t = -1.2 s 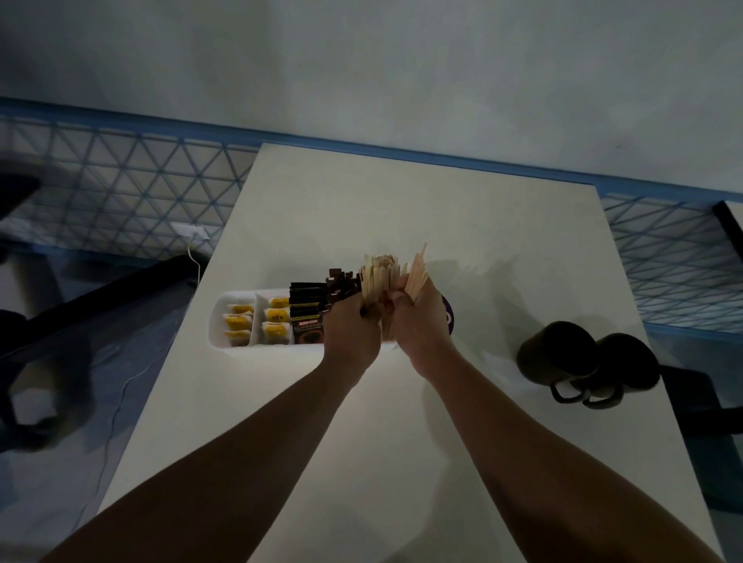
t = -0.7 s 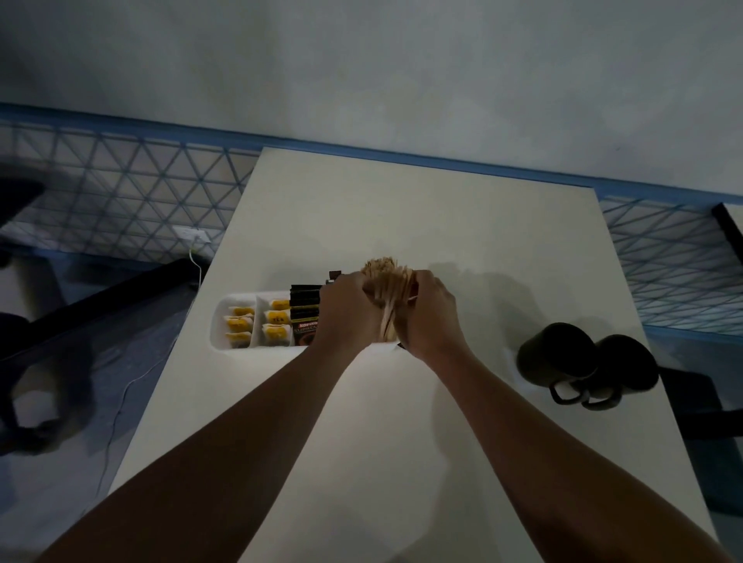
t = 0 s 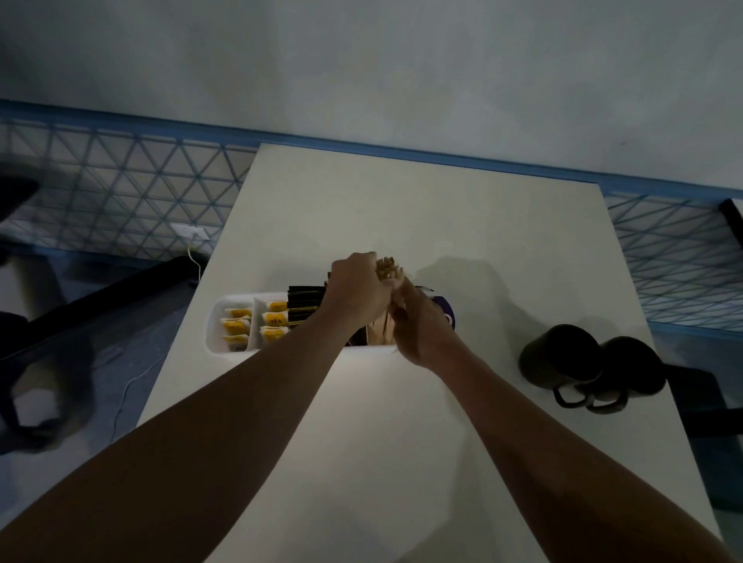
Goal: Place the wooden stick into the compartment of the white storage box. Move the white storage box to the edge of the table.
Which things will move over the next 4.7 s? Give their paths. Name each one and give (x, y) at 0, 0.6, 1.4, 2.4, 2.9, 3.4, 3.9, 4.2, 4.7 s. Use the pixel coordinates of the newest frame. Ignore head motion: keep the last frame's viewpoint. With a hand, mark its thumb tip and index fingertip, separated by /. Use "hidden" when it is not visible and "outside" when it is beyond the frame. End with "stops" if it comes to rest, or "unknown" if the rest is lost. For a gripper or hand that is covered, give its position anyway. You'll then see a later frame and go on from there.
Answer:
bunch of wooden stir sticks: (388, 297) (386, 302) (382, 304) (392, 290) (411, 210) (404, 160) (399, 149) stops
white storage box with sachets: (296, 324) (296, 324) (293, 348) (303, 310) (328, 219) (337, 167) (340, 159) (340, 158) (340, 167)
left hand: (398, 279)/(380, 282) (379, 277)/(371, 237) (284, 327)/(218, 280) (272, 336)/(245, 301) (294, 242)/(270, 216) (308, 181)/(286, 162) (312, 168)/(291, 152) (314, 162)/(294, 150) (296, 182)/(265, 166)
right hand: (392, 309)/(384, 283) (402, 323)/(401, 306) (361, 369)/(393, 317) (354, 340)/(391, 292) (372, 252)/(404, 220) (370, 194)/(398, 166) (366, 176)/(394, 157) (367, 175)/(396, 155) (382, 190)/(424, 167)

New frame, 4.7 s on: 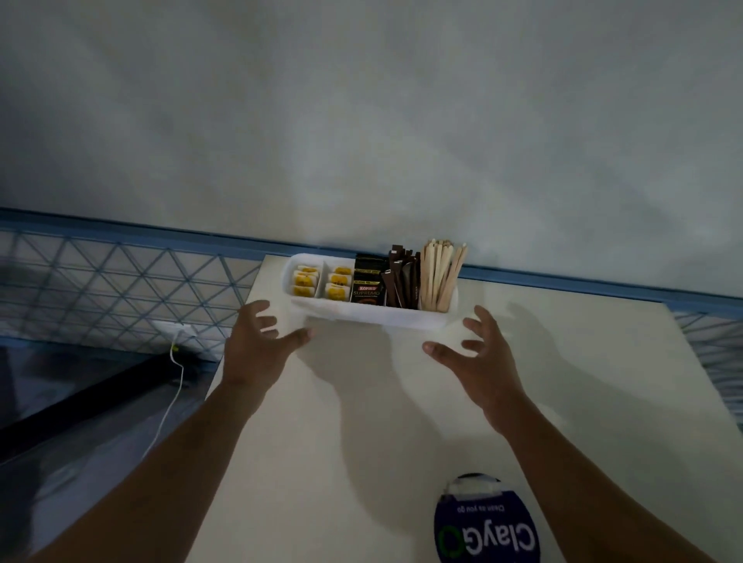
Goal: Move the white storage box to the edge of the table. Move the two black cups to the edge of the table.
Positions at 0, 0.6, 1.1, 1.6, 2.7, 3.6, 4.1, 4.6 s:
black mug: outside outside outside outside (578, 510) (497, 330) (495, 309) (497, 303)
black mug: outside outside outside outside outside (576, 343) (561, 319) (559, 313)
left hand: (313, 331)/(272, 304) (515, 514)/(498, 492) outside outside outside (518, 349)/(535, 378) (511, 325)/(530, 348) (513, 318)/(528, 341)
right hand: (427, 343)/(475, 305) (615, 489)/(614, 463) outside outside outside (596, 364)/(590, 381) (577, 337)/(568, 349) (577, 331)/(564, 341)

